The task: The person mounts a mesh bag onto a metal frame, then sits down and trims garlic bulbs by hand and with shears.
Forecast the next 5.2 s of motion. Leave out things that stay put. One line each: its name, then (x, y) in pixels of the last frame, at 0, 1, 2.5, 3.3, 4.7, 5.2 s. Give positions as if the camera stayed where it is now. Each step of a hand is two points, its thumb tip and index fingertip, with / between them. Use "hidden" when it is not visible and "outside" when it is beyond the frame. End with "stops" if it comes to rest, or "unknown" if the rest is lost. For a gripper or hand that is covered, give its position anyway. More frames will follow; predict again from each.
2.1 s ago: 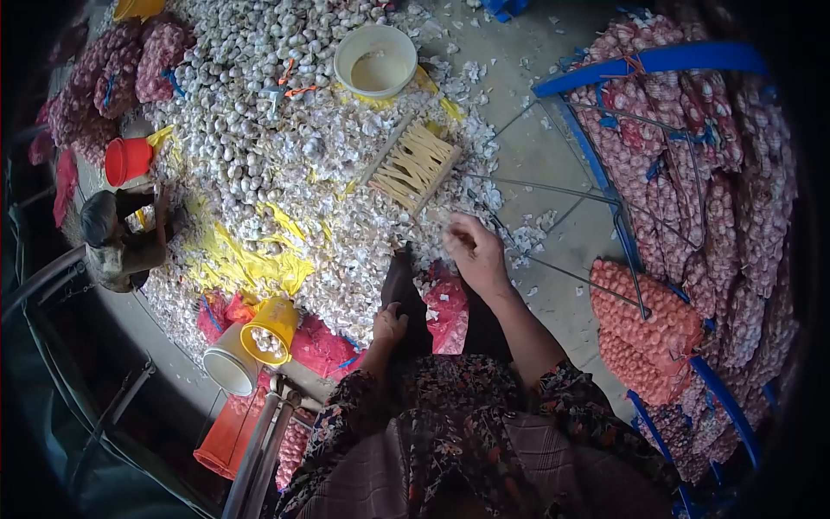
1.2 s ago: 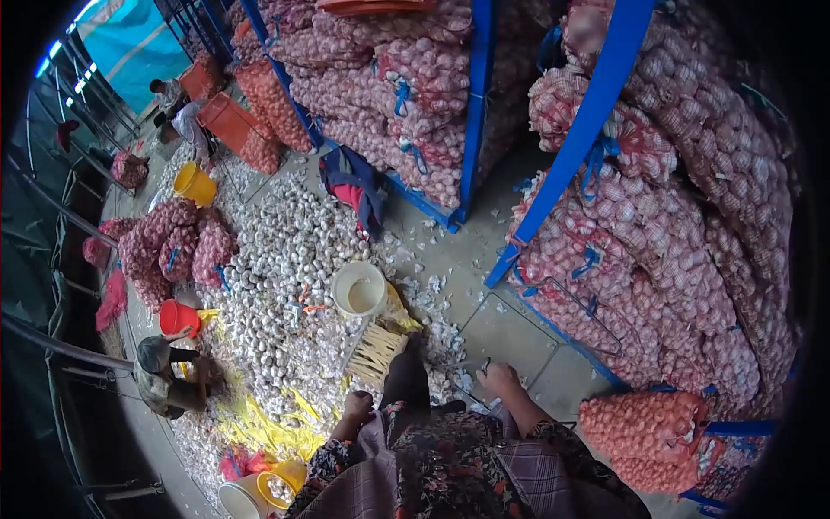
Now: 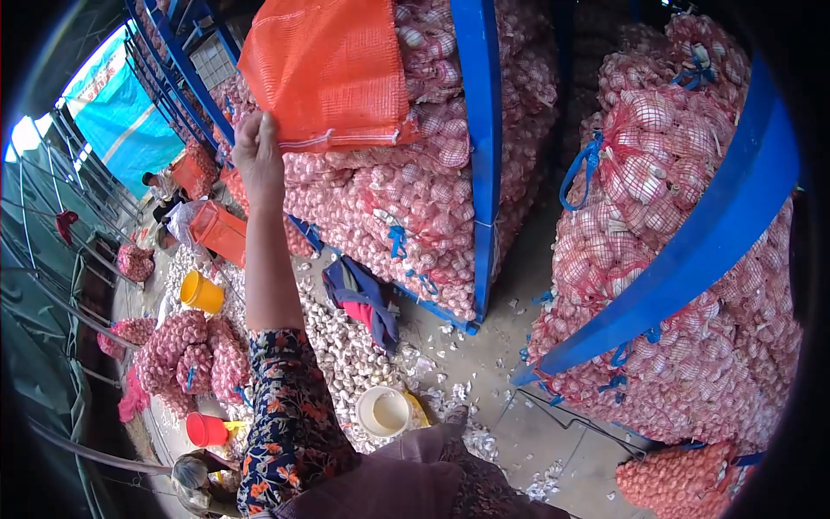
orange mesh bag: (331, 71) (469, 325) (499, 449) outside outside (617, 505)
left hand: (267, 117)/(272, 119) outside/(506, 514) (508, 494)/(512, 491) outside outside (625, 507)/(627, 501)

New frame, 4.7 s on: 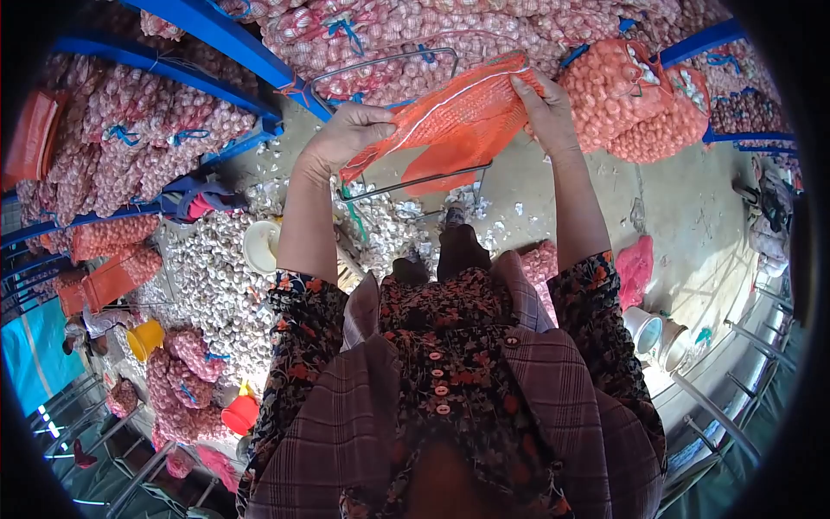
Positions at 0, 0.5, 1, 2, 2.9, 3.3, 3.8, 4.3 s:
orange mesh bag: (447, 119) (424, 111) (404, 125) (399, 126) (415, 183) (413, 170) (405, 149) (409, 135)
metal wire frame: (409, 130) (409, 130) (409, 130) (409, 130) (409, 170) (410, 166) (404, 148) (409, 136)
left hand: (393, 129)/(399, 120) (423, 81)/(416, 73) (315, 115)/(314, 112) (305, 147)/(304, 137) (345, 234)/(350, 230) (340, 217)/(344, 219) (334, 184)/(319, 172) (386, 136)/(374, 135)
right hand: (515, 81)/(507, 72) (438, 58)/(428, 31) (466, 63)/(471, 63) (470, 104)/(469, 103) (499, 194)/(495, 203) (494, 182)/(489, 188) (492, 159)/(483, 159) (481, 162)/(476, 168)

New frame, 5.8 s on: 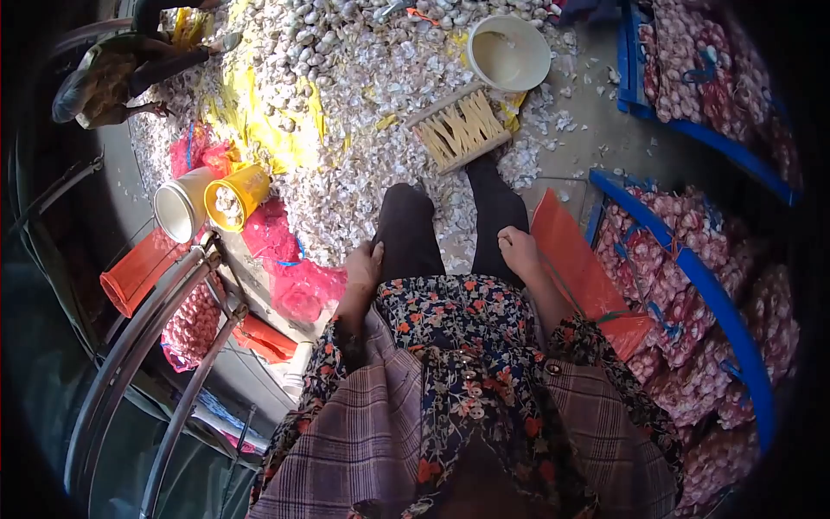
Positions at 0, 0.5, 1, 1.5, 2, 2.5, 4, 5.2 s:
small wooden stool with woven seat: (460, 127) (460, 127) (453, 136) (434, 185) (412, 195) (418, 186) (418, 186) hidden
left hand: (381, 243)/(375, 253) (372, 227)/(360, 227) (380, 130)/(378, 128) (363, 90)/(356, 89) (361, 86)/(350, 82) (368, 109)/(358, 98) (390, 52)/(381, 42) (341, 160)/(341, 160)
right hand: (502, 239)/(501, 235) (517, 152)/(519, 151) (450, 117)/(446, 107) (431, 167)/(430, 162) (417, 184)/(421, 184) (413, 126)/(417, 130) (450, 71)/(460, 61) (432, 127)/(445, 117)

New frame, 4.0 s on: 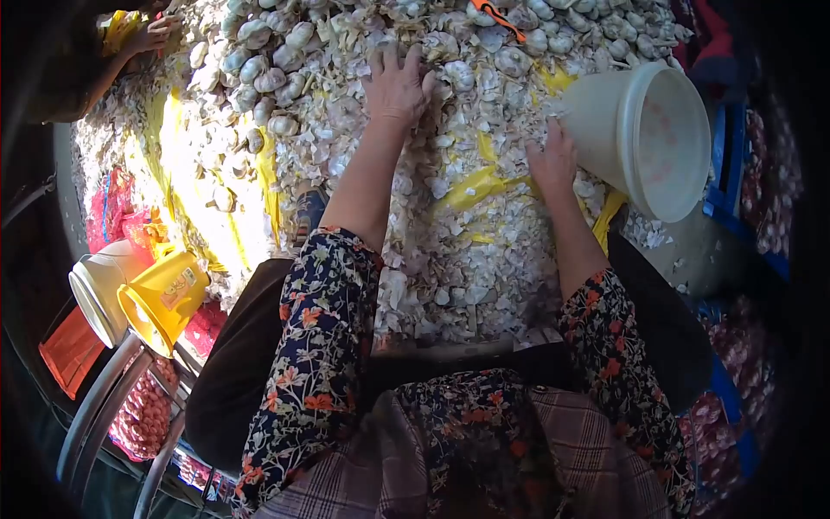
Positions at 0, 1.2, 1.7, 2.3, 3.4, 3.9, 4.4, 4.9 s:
left hand: (423, 78)/(404, 54) (305, 319)/(305, 312) (325, 344)/(317, 335) (408, 312)/(410, 291) (274, 278)/(273, 269) (331, 134)/(321, 104) (365, 227)/(379, 211) (321, 249)/(324, 232)
right hand: (534, 140)/(554, 123) (481, 245)/(505, 227) (504, 282)/(532, 269) (465, 261)/(493, 259) (490, 112)/(512, 112) (360, 268)/(367, 245) (393, 174)/(411, 148) (401, 338)/(418, 315)

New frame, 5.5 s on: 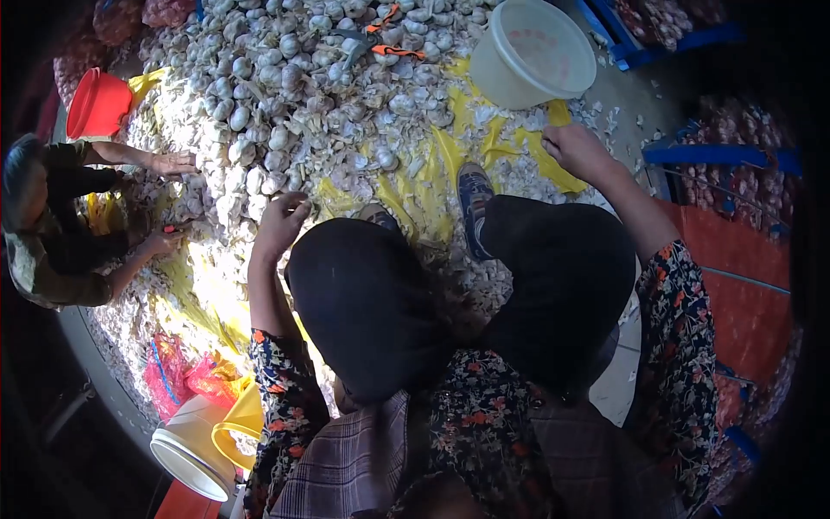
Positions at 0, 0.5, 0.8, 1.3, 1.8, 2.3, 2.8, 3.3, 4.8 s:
white garlic bulb: hidden hidden hidden hidden (467, 84) (467, 110) (479, 132) (480, 139) (468, 143)
left hand: (307, 204)/(303, 195) (402, 106)/(394, 88) (412, 138)/(405, 112) (430, 99)/(412, 89) (471, 96)/(466, 75) (481, 119)/(465, 95) (490, 146)/(475, 118) (462, 117)/(472, 121) (450, 131)/(462, 127)
right hand: (549, 143)/(551, 147) (438, 139)/(426, 126) (429, 79)/(430, 62) (456, 90)/(456, 89) (475, 105)/(479, 93) (476, 94)/(467, 95) (480, 111)/(474, 116) (488, 105)/(484, 122) (472, 122)/(464, 123)

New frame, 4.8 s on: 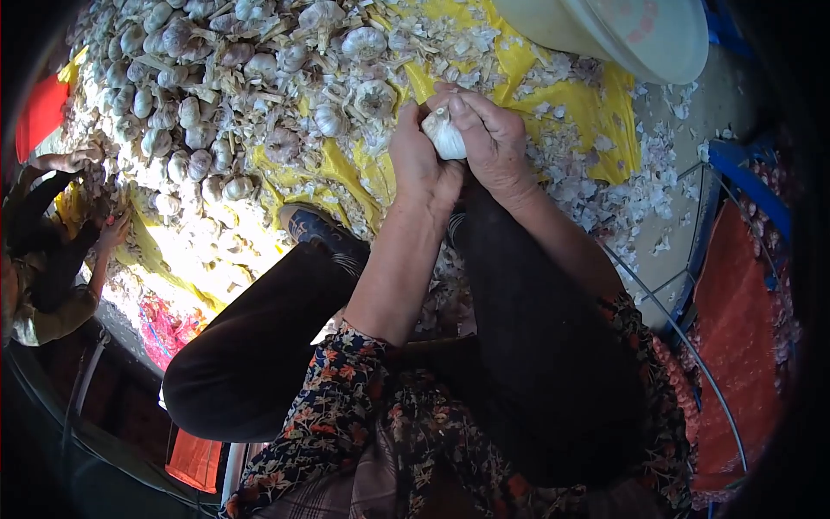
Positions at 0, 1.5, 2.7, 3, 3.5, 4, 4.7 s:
white garlic bulb: (447, 132) (434, 157) (432, 143) (424, 151) (418, 145) (434, 159) (459, 161)
left hand: (421, 99)/(445, 91) (412, 85)/(440, 120) (364, 71)/(418, 99) (358, 80)/(426, 101) (364, 105)/(410, 111) (384, 99)/(418, 124) (437, 99)/(450, 132)
right hand: (455, 103)/(442, 97) (454, 170)/(465, 152) (438, 157)/(434, 105) (436, 149)/(431, 135) (442, 113)/(444, 95) (430, 108)/(439, 128) (442, 162)/(469, 132)

